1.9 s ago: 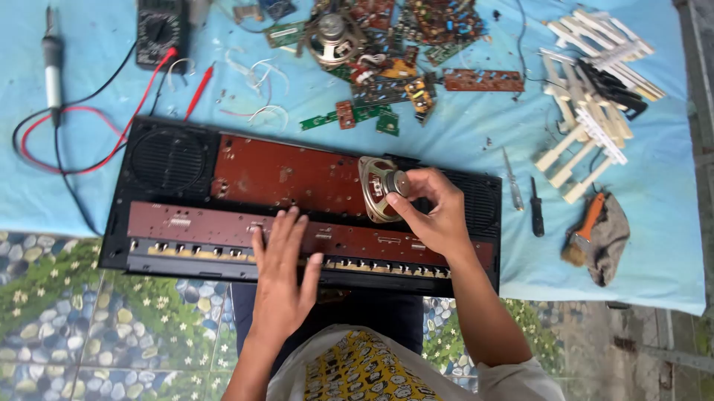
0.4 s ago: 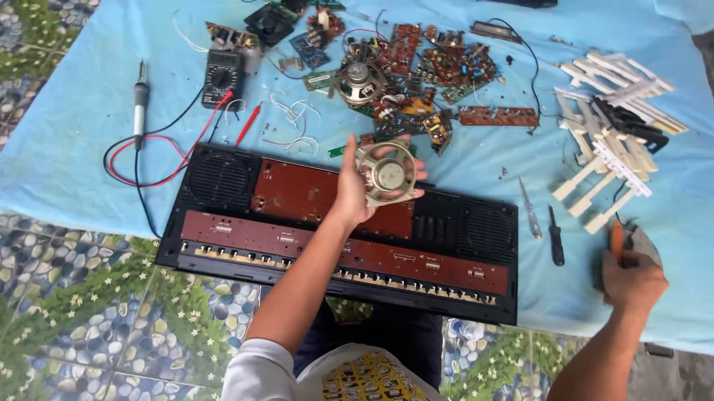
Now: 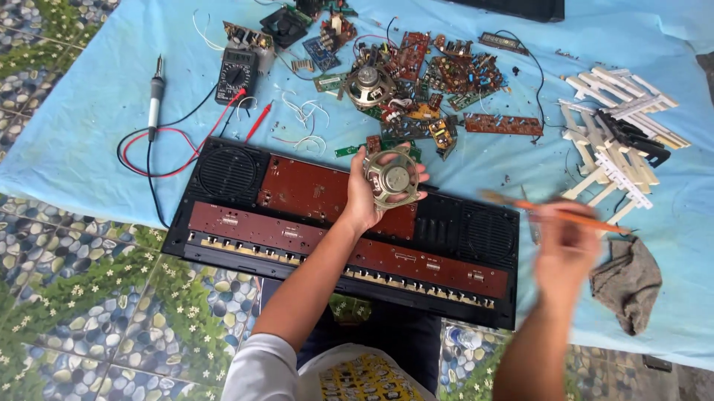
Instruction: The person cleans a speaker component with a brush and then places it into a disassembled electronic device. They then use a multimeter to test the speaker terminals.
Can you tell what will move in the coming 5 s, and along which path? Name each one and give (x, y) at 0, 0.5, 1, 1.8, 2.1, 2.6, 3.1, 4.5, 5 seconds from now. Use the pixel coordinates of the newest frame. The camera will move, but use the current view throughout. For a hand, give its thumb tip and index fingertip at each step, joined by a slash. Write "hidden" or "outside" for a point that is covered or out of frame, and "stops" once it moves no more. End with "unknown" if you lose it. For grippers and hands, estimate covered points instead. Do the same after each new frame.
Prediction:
round metal speaker frame: (392, 178) (387, 180) (371, 172) (391, 190) (426, 159) (450, 127) (422, 103) (404, 86) (393, 84)
orange-handled paintbrush: (552, 212) (454, 195) (437, 190) (448, 193) (520, 188) (534, 124) (513, 93) (476, 95) (453, 110)
left hand: (364, 147)/(409, 147) (354, 146)/(400, 149) (331, 157)/(362, 172) (360, 157)/(378, 193) (398, 119)/(428, 156) (426, 92)/(435, 129) (389, 70)/(405, 104) (357, 75)/(388, 92) (358, 82)/(381, 86)
right hand: (546, 208)/(548, 208) (448, 195)/(453, 192) (439, 183)/(440, 181) (443, 193)/(445, 191) (535, 188)/(524, 185) (546, 122)/(540, 122) (528, 84)/(516, 87) (481, 88)/(475, 89) (453, 106)/(448, 109)

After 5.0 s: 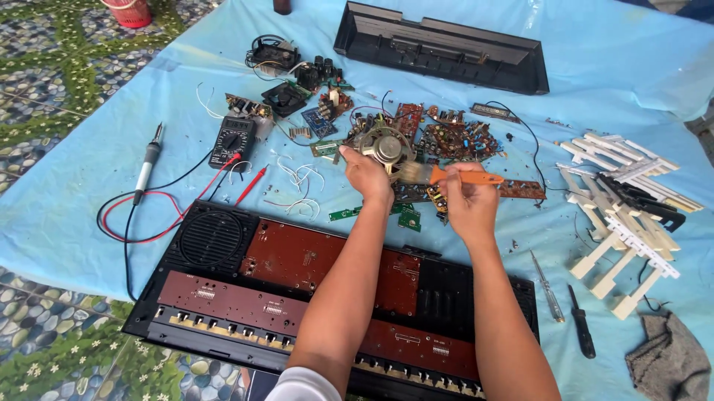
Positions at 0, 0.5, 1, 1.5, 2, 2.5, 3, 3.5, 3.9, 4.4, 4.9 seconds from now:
round metal speaker frame: (386, 149) (386, 148) (436, 165) (485, 156) (441, 169) (431, 170) (424, 169) (417, 167) (408, 166) (399, 156) (403, 153)
orange-handled paintbrush: (451, 175) (470, 183) (458, 169) (477, 207) (458, 211) (464, 191) (506, 185) (460, 144) (454, 145) (441, 163) (455, 146)
left hand: (349, 146)/(374, 151) (345, 150)/(378, 154) (419, 144)/(427, 143) (393, 149)/(419, 153) (394, 137)/(441, 140) (389, 132)/(438, 130) (384, 130)/(405, 138) (367, 125)/(413, 134) (368, 128)/(410, 134) (365, 125)/(408, 125) (374, 126)/(407, 122)
right hand: (450, 171)/(445, 174) (478, 176)/(471, 180) (437, 193)/(453, 142) (495, 157)/(480, 168) (448, 159)/(449, 177) (442, 160)/(445, 185) (515, 145)/(489, 166) (464, 129)/(460, 136) (462, 130)/(457, 136) (452, 140)/(447, 158) (468, 131)/(454, 143)

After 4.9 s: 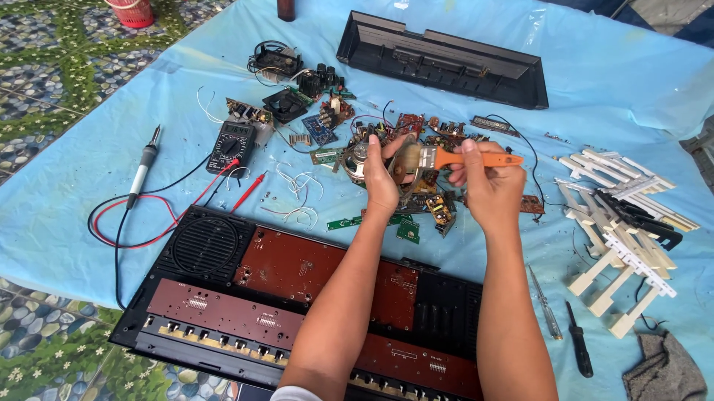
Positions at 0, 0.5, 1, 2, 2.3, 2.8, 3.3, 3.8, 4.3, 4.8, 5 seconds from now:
orange-handled paintbrush: (455, 159) (453, 175) (455, 164) (454, 159) (458, 157) (460, 158) (460, 158) (457, 172) (454, 178) (452, 175) (460, 174)
right hand: (469, 144)/(455, 156) (460, 153)/(449, 172) (467, 145)/(454, 160) (466, 142)/(449, 154) (470, 141)/(454, 151) (470, 148)/(459, 152) (467, 147)/(457, 152) (469, 149)/(458, 167) (463, 153)/(449, 172) (458, 153)/(450, 172) (465, 154)/(456, 170)

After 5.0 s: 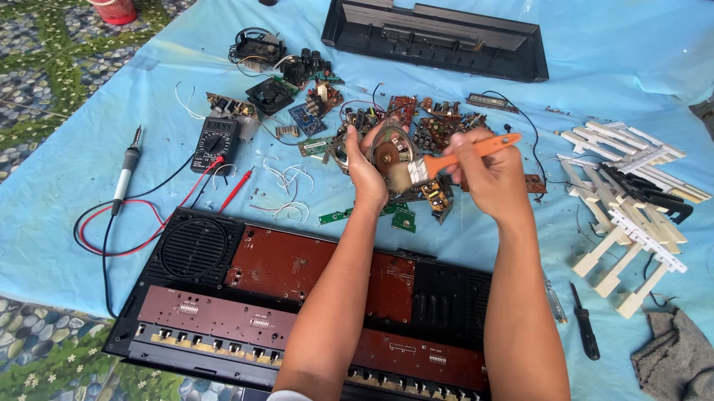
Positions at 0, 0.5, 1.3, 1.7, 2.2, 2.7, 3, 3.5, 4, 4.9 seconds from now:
orange-handled paintbrush: (451, 160) (464, 148) (443, 152) (437, 159) (453, 140) (449, 157) (446, 163) (447, 166) (462, 150) (446, 150)
right hand: (455, 139)/(446, 156) (466, 130)/(457, 145) (443, 141)/(437, 143) (442, 145)/(436, 151) (457, 131)/(451, 132) (458, 136)/(450, 153) (450, 141)/(446, 162) (447, 150)/(439, 164) (464, 131)/(457, 143) (445, 143)/(441, 145)

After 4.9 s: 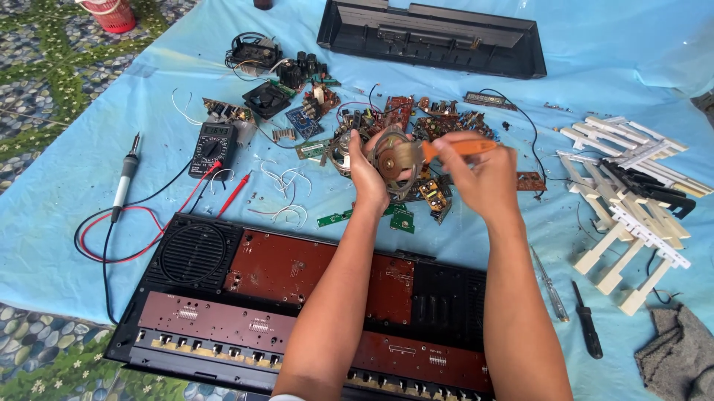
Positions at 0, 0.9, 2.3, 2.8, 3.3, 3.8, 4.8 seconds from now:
round metal speaker frame: (394, 162) (402, 167) (373, 154) (392, 165) (383, 157) stops
orange-handled paintbrush: (442, 150) (439, 150) (429, 136) (484, 140) (448, 165) (442, 154) (439, 160)
left hand: (353, 129)/(395, 126) (370, 127)/(403, 127) (330, 136)/(362, 137) (349, 127)/(381, 140) (341, 125)/(377, 129) (350, 124)/(388, 123) (347, 122)/(388, 119)
right hand: (441, 143)/(437, 145) (446, 145)/(439, 144) (462, 126)/(467, 138) (483, 132)/(480, 134) (455, 149)/(447, 163) (446, 146)/(435, 156) (438, 153)/(428, 161)

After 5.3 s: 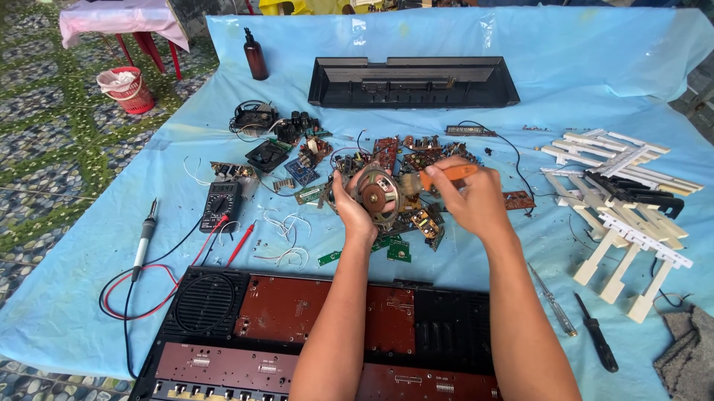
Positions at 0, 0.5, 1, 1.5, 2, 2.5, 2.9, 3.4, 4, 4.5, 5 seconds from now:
round metal speaker frame: (376, 196) (375, 197) (375, 197) (376, 197) (387, 201) (391, 204) (384, 198) (381, 198) (395, 194) (458, 209) (432, 207)
orange-handled paintbrush: (438, 177) (430, 196) (455, 170) (451, 165) (421, 189) (441, 170) (453, 168) (441, 175) (443, 205) (495, 204) (474, 187)
left hand: (337, 171)/(372, 164) (333, 174)/(365, 175) (334, 171)/(367, 175) (340, 172)/(372, 172) (346, 169)/(383, 173) (353, 172)/(382, 173) (349, 166)/(385, 169) (345, 169)/(379, 173) (361, 164)/(381, 167) (257, 266)/(252, 260) (254, 321)/(262, 302)
right hand: (433, 171)/(427, 178) (431, 189)/(426, 197) (445, 167)/(440, 173) (444, 162)/(438, 165) (422, 181)/(414, 184) (440, 165)/(433, 167) (454, 156)/(449, 168) (438, 166)/(435, 178) (412, 197)/(416, 200) (465, 191)/(472, 198) (443, 198)/(438, 188)

